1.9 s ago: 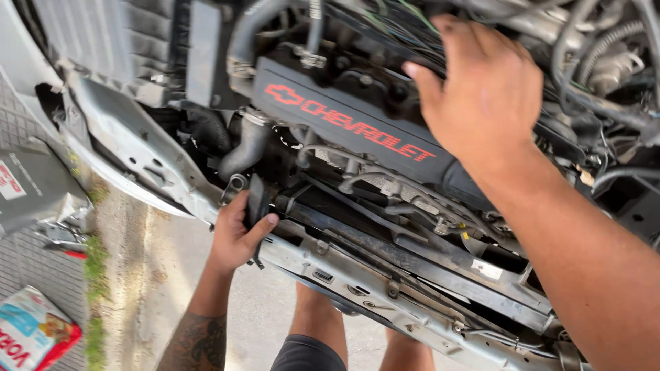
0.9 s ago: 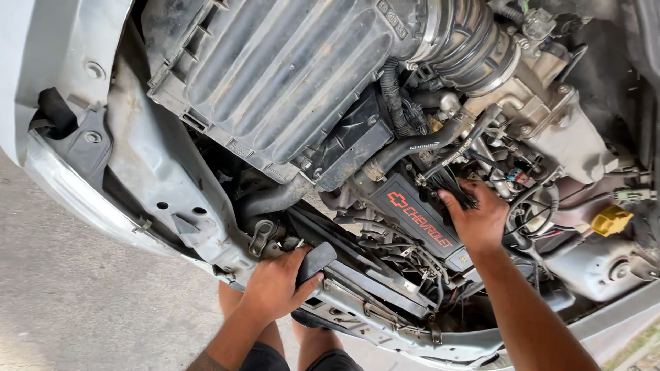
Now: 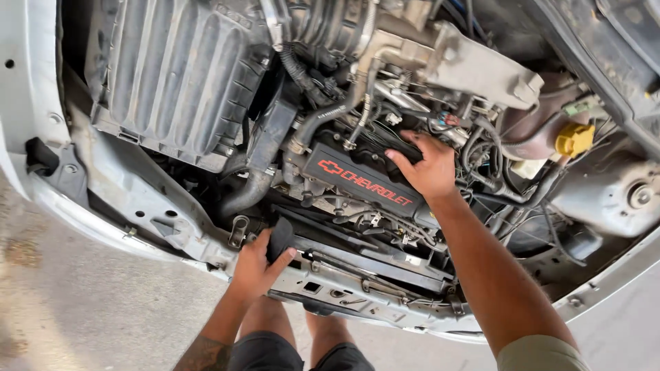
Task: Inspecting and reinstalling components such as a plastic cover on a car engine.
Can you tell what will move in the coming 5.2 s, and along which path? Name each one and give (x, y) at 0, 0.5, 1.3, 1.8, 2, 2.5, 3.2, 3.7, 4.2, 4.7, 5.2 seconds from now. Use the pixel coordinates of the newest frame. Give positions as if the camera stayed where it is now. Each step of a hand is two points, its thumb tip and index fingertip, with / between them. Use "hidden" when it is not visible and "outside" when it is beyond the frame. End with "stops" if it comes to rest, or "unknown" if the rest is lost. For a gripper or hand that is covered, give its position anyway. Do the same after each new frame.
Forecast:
long black plastic cover strip with rounded end: (280, 241) (371, 201) (341, 163) (310, 178) (302, 170) (316, 172) (331, 216) (327, 218) (326, 218) (322, 224) (302, 197)
short black plastic cover strip with angled end: hidden (380, 207) (399, 240) (391, 239) (387, 233) (394, 235) (438, 232) (429, 232) (435, 235) (421, 238) (410, 224)
left hand: (293, 251)/(279, 231) (390, 214)/(384, 204) (353, 171)/(351, 159) (330, 187)/(312, 165) (327, 183)/(304, 158) (352, 193)/(318, 161) (342, 238)/(370, 194) (328, 213)/(376, 198) (327, 211)/(375, 197) (333, 219)/(369, 203) (355, 236)/(371, 191)
right hand: (390, 149)/(404, 136) (390, 247)/(393, 223) (397, 260)/(415, 235) (384, 256)/(402, 231) (384, 249)/(402, 226) (388, 246)/(406, 224) (443, 237)/(450, 216) (437, 236)/(443, 217) (442, 239)/(445, 221) (433, 240)/(433, 224) (417, 231)/(423, 211)

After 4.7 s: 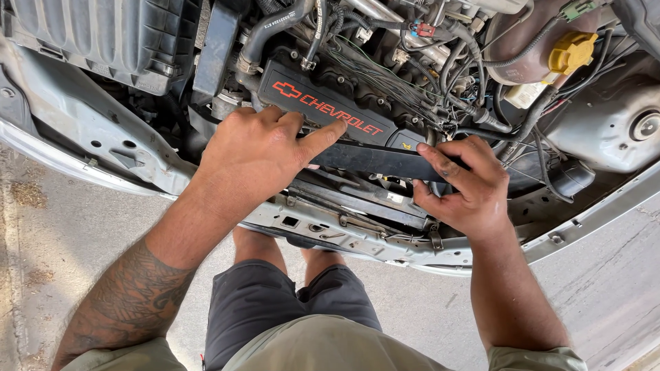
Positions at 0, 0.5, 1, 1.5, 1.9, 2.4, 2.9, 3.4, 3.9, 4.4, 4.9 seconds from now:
long black plastic cover strip with rounded end: (284, 147) (261, 114) (384, 54) (352, 38) (309, 19) (302, 21) (296, 22) (302, 18) (304, 18) (306, 21) (309, 21)
short black plastic cover strip with angled end: (406, 165) (397, 150) (460, 118) (451, 119) (435, 104) (410, 94) (412, 80) (400, 81) (398, 79) (394, 73) (390, 68)
left hand: (298, 142)/(341, 121) (331, 164)/(349, 108) (420, 80)/(423, 80) (373, 74)/(401, 53) (343, 56)/(352, 32) (329, 57)/(344, 29) (331, 69)/(346, 33) (334, 63)/(349, 26) (333, 58)/(350, 25) (335, 60)/(346, 31) (337, 60)/(349, 34)
right hand: (421, 168)/(422, 147) (405, 158)/(413, 133) (463, 133)/(481, 112) (453, 132)/(470, 110) (435, 115)/(454, 94) (411, 104)/(429, 82) (414, 98)/(432, 75) (409, 97)/(412, 68) (403, 93)/(419, 71) (398, 91)/(410, 64) (396, 84)/(407, 63)

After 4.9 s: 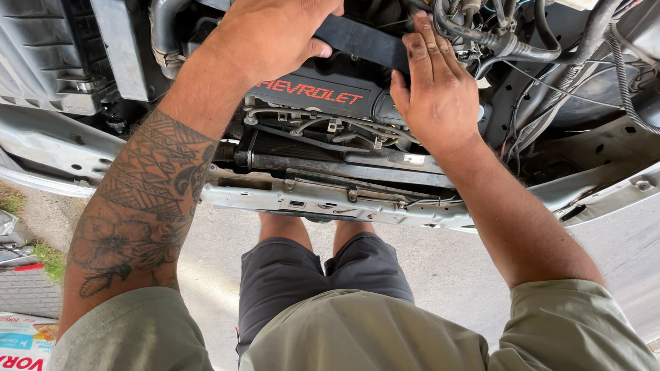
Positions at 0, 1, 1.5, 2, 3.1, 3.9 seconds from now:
long black plastic cover strip with rounded end: (274, 19) (266, 18) (270, 19) (267, 16) (262, 17) (246, 15)
short black plastic cover strip with angled end: (387, 48) (385, 53) (382, 50) (379, 47) (372, 47) (388, 59)
right hand: (398, 66)/(407, 38) (393, 77)/(402, 39) (399, 66)/(389, 29) (394, 69)/(384, 26) (372, 64)/(383, 41) (424, 77)/(447, 51)

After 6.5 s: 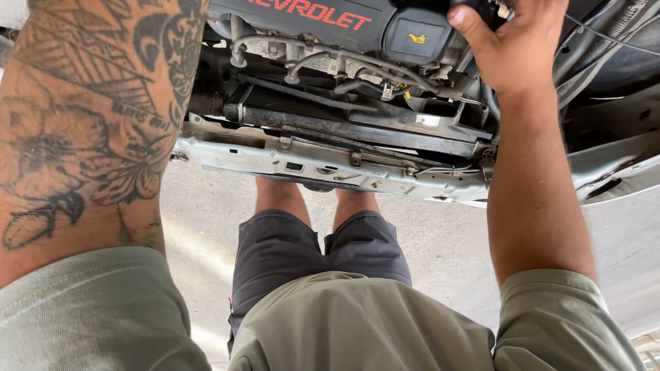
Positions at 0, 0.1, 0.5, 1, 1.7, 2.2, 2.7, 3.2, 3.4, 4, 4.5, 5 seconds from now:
short black plastic cover strip with angled end: (472, 10) (469, 3) outside outside outside outside outside outside outside outside outside outside

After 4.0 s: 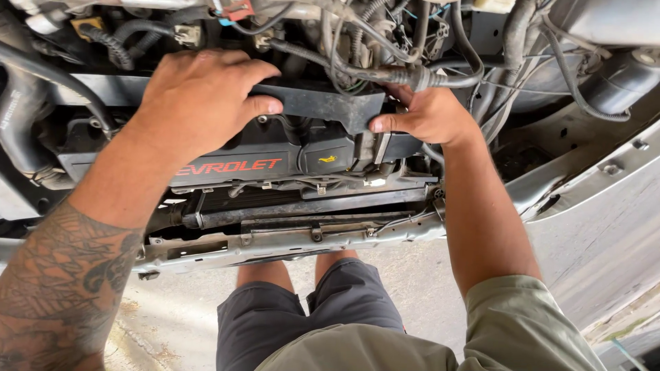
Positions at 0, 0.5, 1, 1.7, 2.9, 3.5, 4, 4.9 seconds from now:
long black plastic cover strip with rounded end: (155, 92) (170, 87) (144, 78) (131, 79) (111, 92) stops
short black plastic cover strip with angled end: (328, 106) (336, 102) (312, 93) (317, 102) (306, 90) stops
left hand: (279, 105)/(274, 72) (275, 98)/(271, 63) (241, 90)/(253, 53) (228, 97)/(232, 57) (297, 220)/(289, 224) (276, 193)/(273, 213) (289, 191)/(277, 203) (291, 356)/(289, 356)
right hand: (380, 126)/(432, 120) (371, 124)/(375, 78) (336, 114)/(347, 68) (349, 104)/(350, 78) (439, 187)/(440, 190) (433, 181)/(436, 186) (437, 187)/(440, 189) (432, 251)/(433, 242)

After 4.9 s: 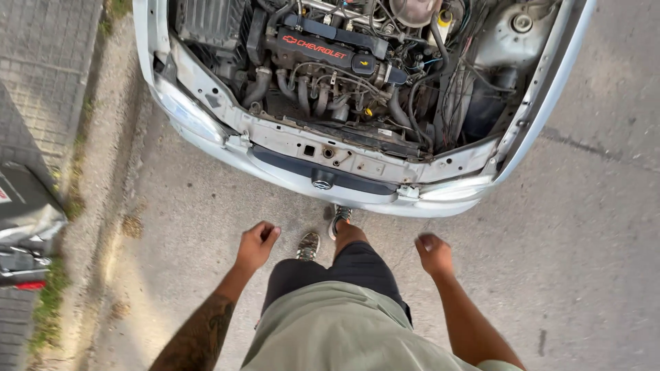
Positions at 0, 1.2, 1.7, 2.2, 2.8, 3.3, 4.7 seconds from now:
left hand: (278, 229)/(273, 236) (333, 51)/(335, 47) (335, 49)/(337, 51) (338, 49)/(339, 49) (337, 47)/(335, 44) (331, 39)/(329, 40) (355, 4)/(360, 8)
right hand: (418, 240)/(420, 239) (348, 57)/(349, 44) (343, 48)/(348, 41) (343, 54)/(349, 42) stops

